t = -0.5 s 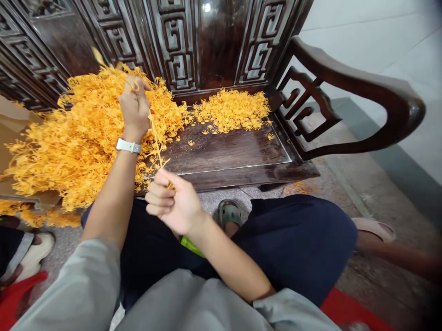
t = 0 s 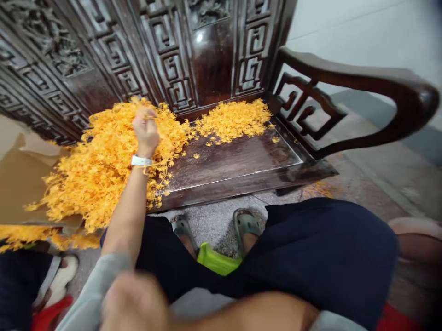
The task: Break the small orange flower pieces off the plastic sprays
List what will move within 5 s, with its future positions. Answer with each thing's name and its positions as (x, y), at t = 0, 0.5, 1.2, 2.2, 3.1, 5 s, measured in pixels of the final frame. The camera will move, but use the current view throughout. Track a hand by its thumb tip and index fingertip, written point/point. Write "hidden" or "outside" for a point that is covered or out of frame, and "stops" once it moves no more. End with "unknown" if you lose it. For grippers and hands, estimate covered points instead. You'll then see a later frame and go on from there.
orange plastic spray: (161, 132) (161, 119) (177, 150) (139, 142) (168, 147) (151, 152)
right hand: (98, 286)/(121, 316) (216, 98)/(208, 131) (191, 149)/(197, 153) unknown

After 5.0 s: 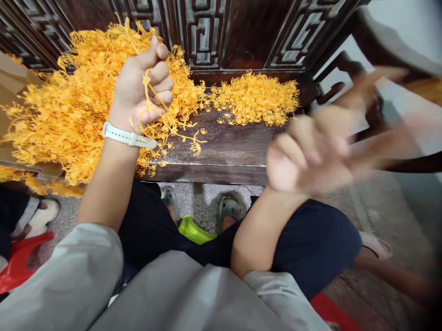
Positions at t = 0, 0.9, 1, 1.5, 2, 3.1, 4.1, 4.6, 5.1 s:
orange plastic spray: (153, 109) (152, 97) (138, 98) (100, 66) (125, 79) (206, 102) (222, 101) (204, 115) (224, 107)
left hand: (147, 35)/(159, 55) (106, 14)/(116, 34) (91, 6)/(114, 32) (87, 22)/(93, 40) (116, 40)/(121, 54) (188, 85)/(189, 80) (200, 98)/(193, 95) (201, 88)/(195, 87) (209, 100)/(199, 99)

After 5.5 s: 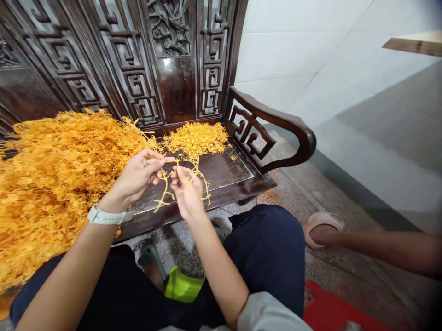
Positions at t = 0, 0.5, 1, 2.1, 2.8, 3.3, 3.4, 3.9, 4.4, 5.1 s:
orange plastic spray: (177, 167) (205, 158) (202, 168) (185, 174) (170, 174) (171, 165) (168, 163) (177, 184) (182, 175) (180, 174)
left hand: (171, 164)/(161, 161) (143, 153)/(136, 149) (131, 151)/(126, 147) (128, 151)/(122, 148) (181, 185)/(180, 161) (173, 170)/(165, 173) (173, 168)/(163, 173) (178, 173)/(178, 188) (186, 176)/(180, 183) (168, 178)/(182, 172)
right hand: (176, 168)/(175, 169) (197, 159)/(199, 159) (202, 158)/(199, 161) (187, 161)/(187, 163) (173, 174)/(174, 179) (187, 152)/(187, 162) (191, 146)/(191, 156) (195, 154)/(193, 166) (195, 160)/(191, 168) (192, 165)/(195, 171)

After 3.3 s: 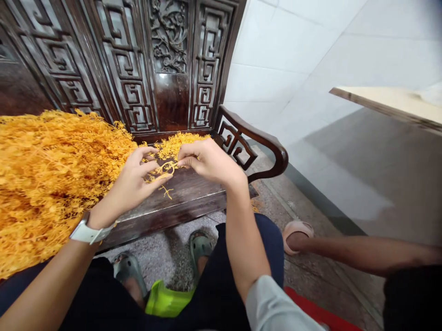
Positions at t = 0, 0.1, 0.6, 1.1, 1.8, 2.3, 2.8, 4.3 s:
orange plastic spray: (166, 171) (164, 169) (171, 192) (169, 190) (169, 187) (167, 187) (173, 192) (179, 187)
left hand: (168, 176)/(160, 178) (168, 174)/(158, 178) (172, 179)/(171, 194) (179, 183)/(172, 189) (160, 184)/(174, 178) (159, 179)/(169, 167) (171, 185)/(175, 181) (174, 183)/(168, 194)
right hand: (182, 160)/(182, 169) (186, 155)/(186, 164) (189, 162)/(186, 173) (188, 167)/(183, 175) (185, 173)/(187, 178) (183, 174)/(182, 180) (185, 174)/(183, 180) (183, 176)/(188, 182)

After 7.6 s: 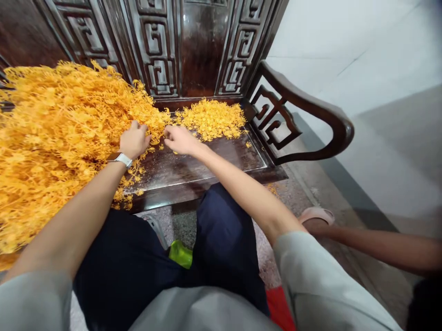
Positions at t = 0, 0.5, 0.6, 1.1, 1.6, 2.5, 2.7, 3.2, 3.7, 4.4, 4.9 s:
orange plastic spray: hidden hidden hidden hidden (148, 125) (156, 170) (188, 183) (207, 181) (212, 173) (190, 161) (174, 156)
small orange flower piece: hidden hidden hidden hidden hidden hidden hidden hidden hidden (253, 142) (243, 175)
left hand: (150, 138)/(147, 132) (151, 146)/(140, 128) (151, 146)/(140, 127) (149, 140)/(142, 133) (134, 137)/(118, 121) unknown
right hand: (167, 140)/(164, 139) (154, 130)/(157, 129) (151, 132)/(153, 131) (163, 126)/(162, 122) (152, 128)/(152, 122) (183, 185)/(190, 183) (211, 165)/(216, 162) (223, 151)/(227, 153) (231, 146)/(234, 145) (256, 134)/(262, 136) (246, 178)/(240, 176)

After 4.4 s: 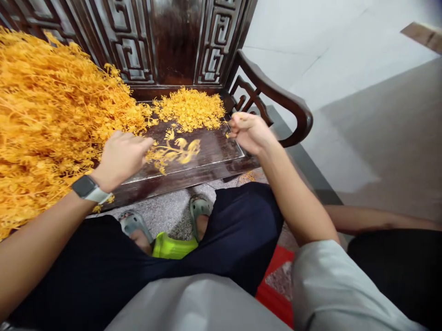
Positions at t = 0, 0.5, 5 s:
orange plastic spray: (168, 150) (151, 145) (166, 159)
small orange flower piece: (229, 129) (220, 162) hidden
left hand: (138, 152)/(144, 150) (136, 136)/(137, 137) (141, 167)/(147, 168)
right hand: (231, 121)/(237, 123) (222, 165)/(217, 163) (206, 161)/(204, 159)

